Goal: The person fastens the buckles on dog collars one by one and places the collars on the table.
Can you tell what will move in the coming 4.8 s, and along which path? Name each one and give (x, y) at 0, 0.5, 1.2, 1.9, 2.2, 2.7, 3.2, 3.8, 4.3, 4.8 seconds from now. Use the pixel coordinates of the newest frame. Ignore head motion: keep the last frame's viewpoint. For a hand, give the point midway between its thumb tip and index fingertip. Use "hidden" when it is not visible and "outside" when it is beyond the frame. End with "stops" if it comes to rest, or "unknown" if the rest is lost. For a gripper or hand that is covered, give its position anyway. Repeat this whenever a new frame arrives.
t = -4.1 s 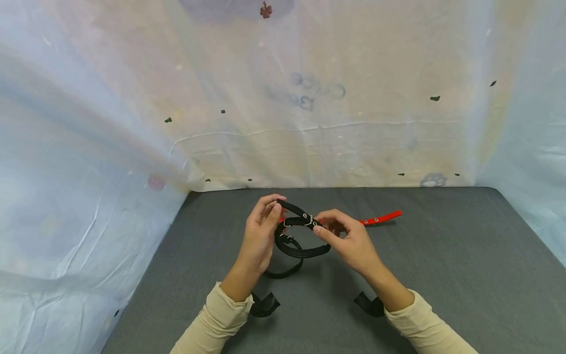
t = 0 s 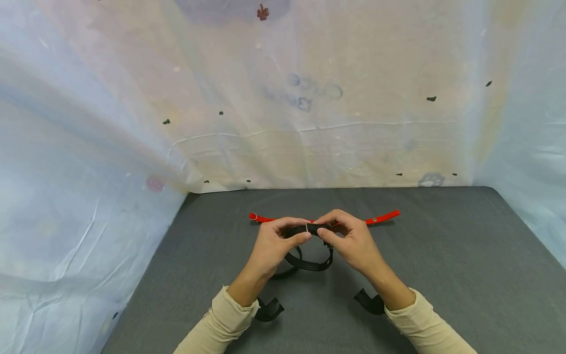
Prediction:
black dog collar: (308, 247) (306, 245) (306, 240) (309, 241) (307, 236) (304, 233) (304, 228) (305, 227) (311, 226) (316, 233)
left hand: (307, 231) (305, 227) (302, 223) (297, 220) (288, 215) (279, 213) (279, 206) (282, 208) (288, 226) (292, 233)
right hand: (313, 229) (312, 228) (316, 224) (312, 228) (315, 226) (321, 224) (322, 223) (324, 228) (330, 226) (334, 232)

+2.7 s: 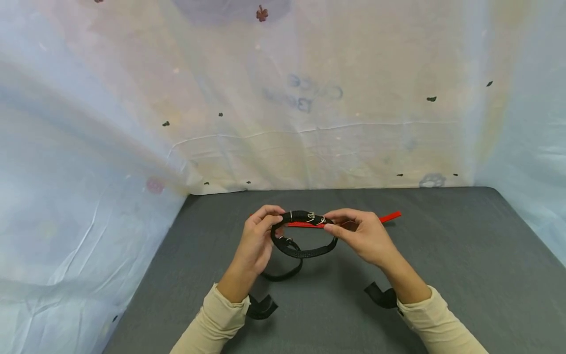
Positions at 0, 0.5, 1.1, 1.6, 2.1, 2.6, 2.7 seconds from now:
black dog collar: (304, 235) (304, 230) (305, 229) (312, 228) (317, 235) (322, 236) (323, 237)
left hand: (279, 215) (280, 207) (282, 209) (288, 227) (292, 235) (300, 234) (303, 236)
right hand: (321, 225) (322, 225) (324, 230) (331, 228) (334, 233) (336, 237) (338, 237)

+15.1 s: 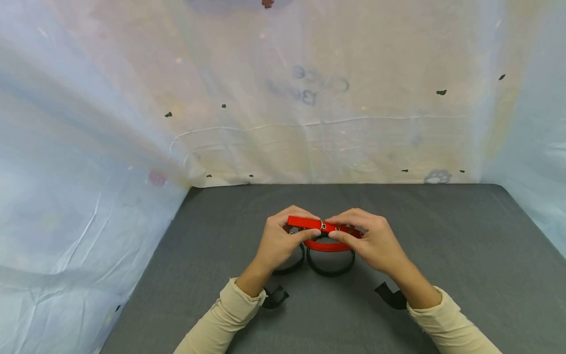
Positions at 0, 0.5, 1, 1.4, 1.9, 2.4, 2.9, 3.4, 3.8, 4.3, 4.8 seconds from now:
red dog collar: (329, 235) (327, 237) (328, 234) (326, 232) (323, 233) (323, 236) (323, 238) (326, 246) (327, 247) (326, 242) (320, 241)
left hand: (316, 228) (314, 226) (311, 223) (307, 219) (313, 221) (316, 225) (318, 230) (327, 242) (329, 242) (324, 234) (317, 228)
right hand: (325, 232) (326, 232) (332, 223) (330, 223) (328, 226) (323, 232) (323, 228) (319, 232) (319, 234) (326, 227) (332, 220)

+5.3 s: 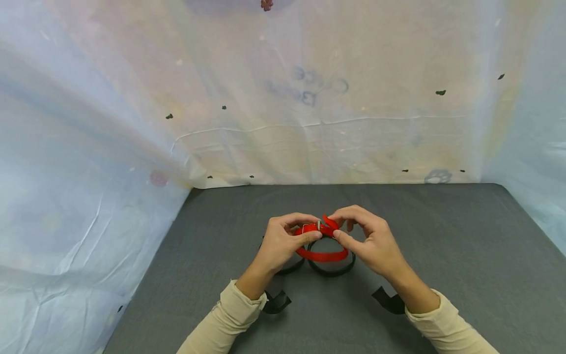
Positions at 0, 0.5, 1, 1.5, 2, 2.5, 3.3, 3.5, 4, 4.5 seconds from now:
red dog collar: (322, 241) (324, 244) (326, 248) (322, 248) (320, 248) (322, 247) (325, 244) (328, 243) (334, 240) (333, 238)
left hand: (318, 229) (322, 231) (323, 234) (322, 230) (320, 228) (320, 227) (311, 219) (310, 219) (303, 214) (295, 208)

